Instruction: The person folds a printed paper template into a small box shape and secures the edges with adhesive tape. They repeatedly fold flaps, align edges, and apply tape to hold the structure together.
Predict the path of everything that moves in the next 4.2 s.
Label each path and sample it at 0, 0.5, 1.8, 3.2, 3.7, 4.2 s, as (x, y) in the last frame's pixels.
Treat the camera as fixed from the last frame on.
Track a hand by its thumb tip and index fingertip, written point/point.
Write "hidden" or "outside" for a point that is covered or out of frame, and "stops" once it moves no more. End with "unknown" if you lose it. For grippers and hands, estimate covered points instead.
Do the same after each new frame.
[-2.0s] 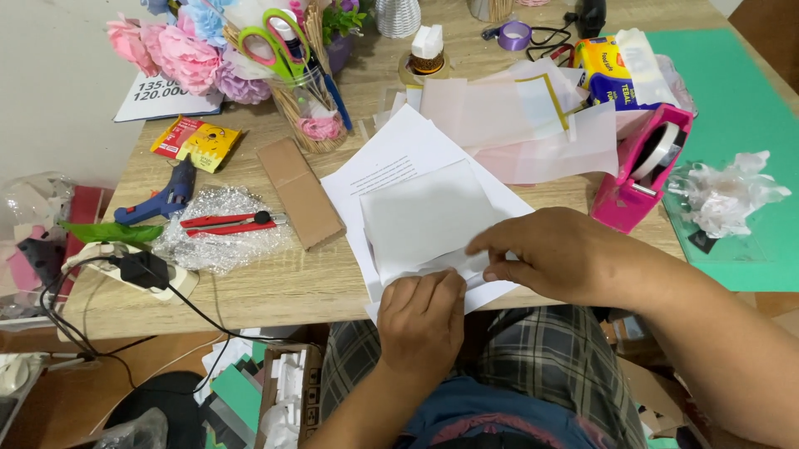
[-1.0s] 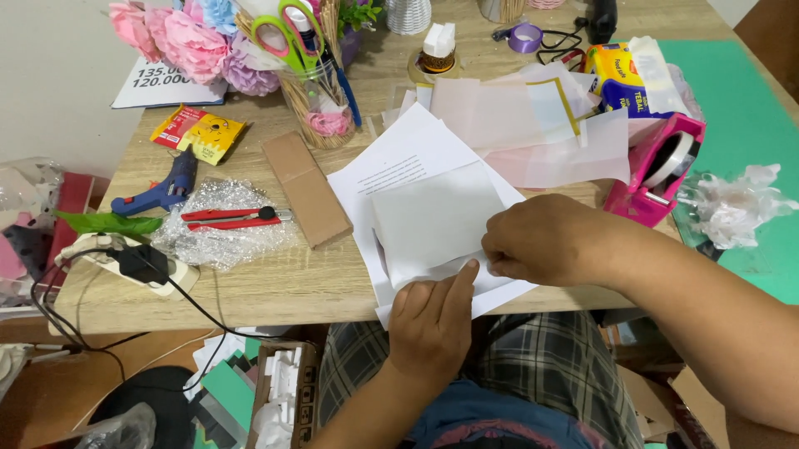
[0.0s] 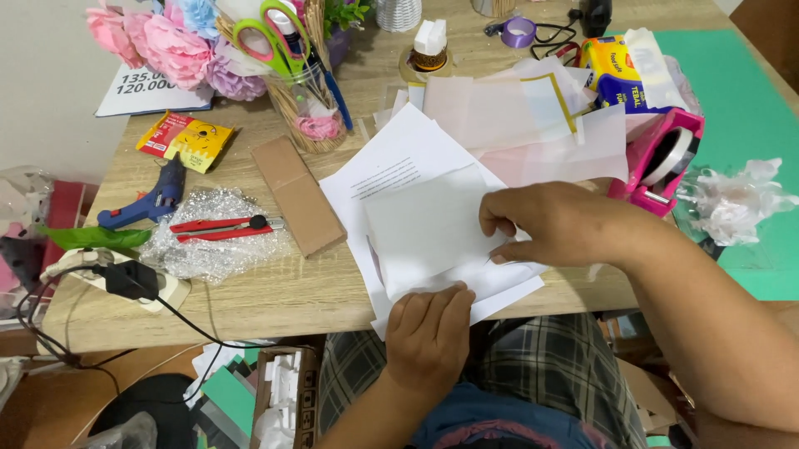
white folded paper box: (431, 234) (446, 234) (448, 230) (451, 234) (454, 234) (442, 238)
pink tape dispenser: (657, 162) (657, 162) (666, 172) (673, 173) stops
piece of clear tape: hidden hidden hidden (710, 212) (666, 202) (444, 280)
left hand: (465, 288)/(469, 294) (461, 311)/(466, 310) (447, 299)/(437, 289) (448, 301)/(440, 292) (450, 303)/(441, 294) (435, 307)/(435, 287)
right hand: (498, 257)/(500, 240) (618, 237)/(623, 215) (715, 185)/(702, 204) (704, 221)/(697, 233) (671, 214)/(656, 214) (465, 323)/(485, 325)

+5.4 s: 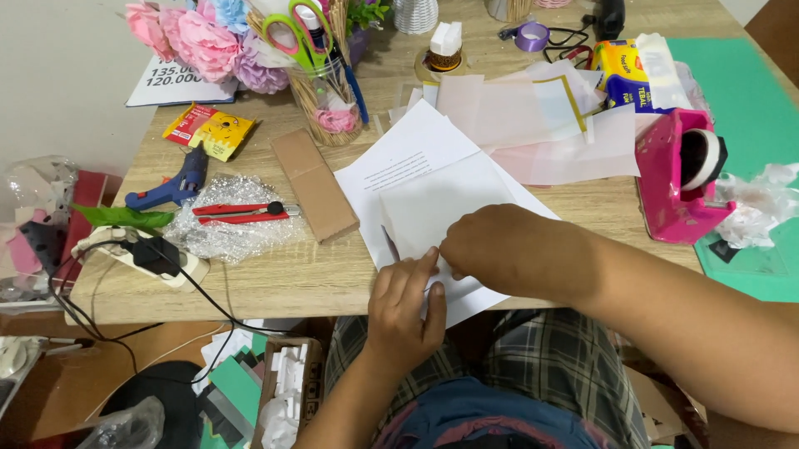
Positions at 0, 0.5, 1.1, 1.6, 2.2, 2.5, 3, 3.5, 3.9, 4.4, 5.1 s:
white folded paper box: (437, 215) (433, 210) (433, 207) (431, 207) (430, 206) (441, 208) (468, 234) (488, 242) (521, 222) (545, 225) (475, 232)
left hand: (438, 283)/(436, 247) (440, 283)/(441, 275) (441, 283)/(441, 276) (442, 282)/(442, 272) (444, 283)/(441, 277) (441, 285)/(440, 274) (428, 179)/(405, 159) (443, 234)/(421, 207) (506, 310)/(463, 263) (474, 315)/(456, 282) (430, 285)/(465, 254)
right hand: (473, 267)/(478, 274) (470, 266)/(483, 273) (465, 267)/(431, 256) (462, 258)/(463, 266) (458, 256)/(451, 240) (462, 251)/(464, 220) (500, 312)/(497, 289) (513, 325)/(522, 299) (560, 308)/(554, 233) (574, 322)/(556, 270) (559, 284)/(535, 269)

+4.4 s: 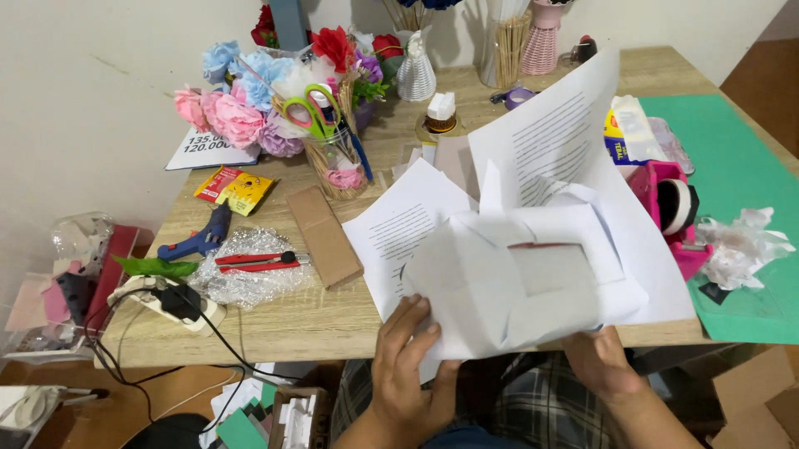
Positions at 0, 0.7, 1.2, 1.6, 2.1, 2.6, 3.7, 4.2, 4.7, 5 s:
white folded paper box: (524, 274) (466, 281) (454, 278) (451, 253) (448, 255) (431, 279) (435, 284) (433, 286) (437, 288) (449, 290)
left hand: (452, 359)/(434, 328) (408, 331)/(436, 302) (412, 241)/(417, 209) (399, 247)/(371, 209) (477, 326)/(462, 265) (416, 349)/(459, 306) (409, 267)/(385, 230) (401, 283)/(389, 247) (401, 291)/(386, 252) (423, 311)/(384, 250)
right hand: (564, 369)/(548, 317) (558, 331)/(536, 316) (521, 295)/(494, 296) (514, 280)/(475, 283) (488, 316)/(442, 329) (519, 305)/(536, 278) (512, 310)/(526, 296) (505, 302)/(511, 300) (511, 274)/(528, 253) (516, 250)/(531, 228)

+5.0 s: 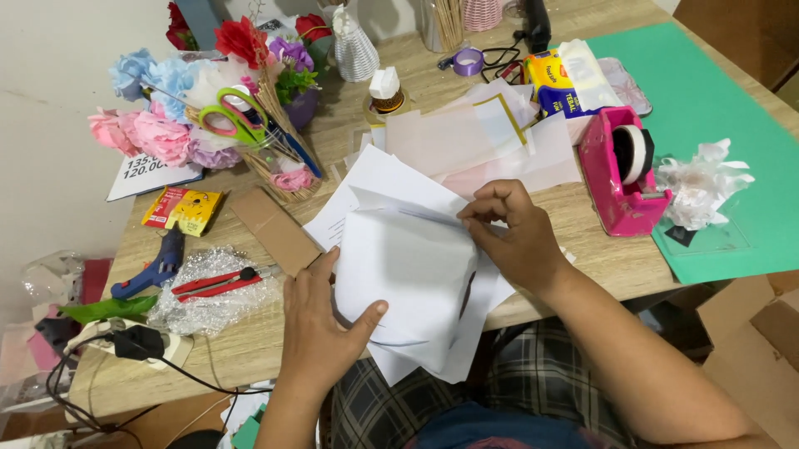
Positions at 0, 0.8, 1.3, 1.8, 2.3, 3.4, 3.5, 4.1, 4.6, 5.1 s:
left hand: (382, 307)/(333, 250) (421, 335)/(388, 264) (420, 312)/(375, 247) (406, 306)/(378, 259) (402, 316)/(382, 272) (400, 321)/(385, 276) (405, 317)/(384, 274) (412, 318)/(385, 277) (413, 322)/(380, 285) (409, 323)/(392, 283)
right hand: (469, 226)/(480, 201) (470, 270)/(462, 260) (473, 258)/(463, 239) (474, 272)/(476, 273) (503, 297)/(470, 285) (469, 287)/(466, 287) (456, 266)/(410, 283) (454, 274)/(397, 287) (446, 282)/(389, 281) (506, 263)/(463, 280)

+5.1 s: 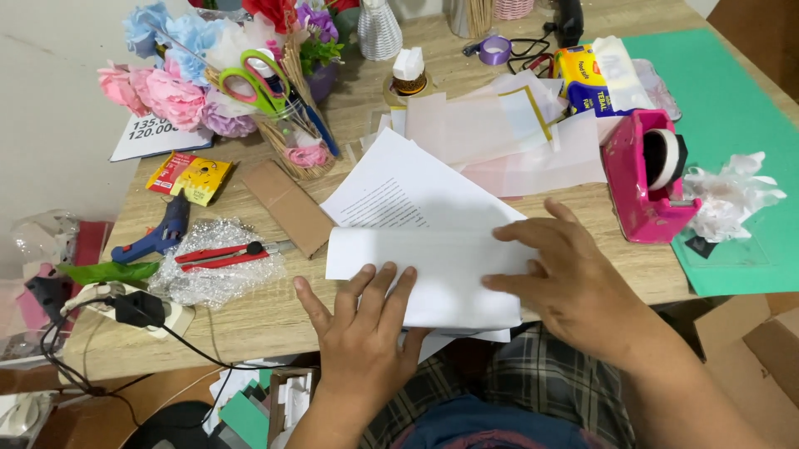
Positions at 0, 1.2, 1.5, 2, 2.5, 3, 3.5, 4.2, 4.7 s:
white folded paper box: (434, 277) (435, 231) (450, 244) (462, 261) (463, 265) (459, 266) (460, 257) stops
left hand: (423, 316)/(411, 274) (397, 302)/(346, 272) (432, 312)/(383, 280) (457, 327)/(373, 255) (455, 321)/(399, 261) (458, 319)/(410, 264) (518, 320)/(472, 254) (522, 334)/(512, 254) (505, 327)/(508, 253)
right hand: (532, 264)/(486, 278) (503, 302)/(540, 216) (503, 307)/(544, 225) (497, 312)/(524, 238) (502, 313)/(532, 242) (487, 320)/(506, 253) (550, 283)/(539, 234) (518, 271)/(526, 237) (506, 224)/(480, 170)

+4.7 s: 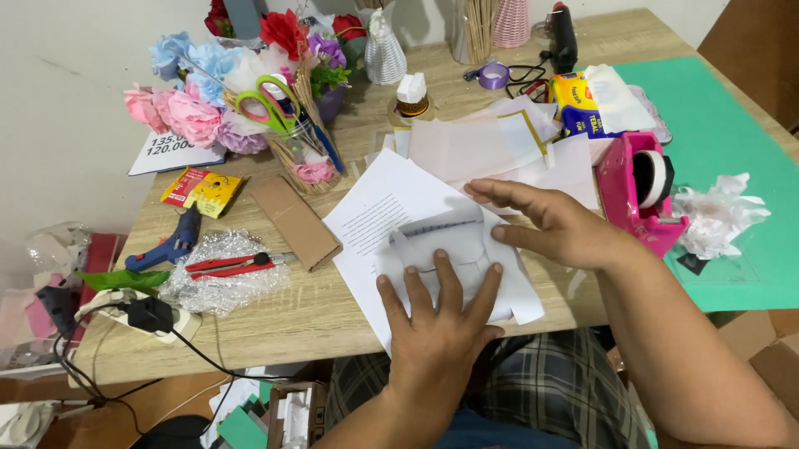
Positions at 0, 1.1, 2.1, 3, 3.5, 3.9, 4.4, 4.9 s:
left hand: (498, 337)/(497, 263) (493, 331)/(502, 260) (484, 314)/(492, 264) (489, 298)/(493, 259) (485, 295)/(492, 257) (484, 297)/(492, 259) (486, 295)/(494, 256) (485, 305)/(490, 258)
right hand: (497, 237)/(472, 186) (507, 252)/(489, 207) (592, 262)/(619, 207) (663, 205)/(668, 218) (676, 214)/(674, 223) (675, 226)/(666, 252) (664, 233)/(658, 256) (656, 237)/(649, 251)

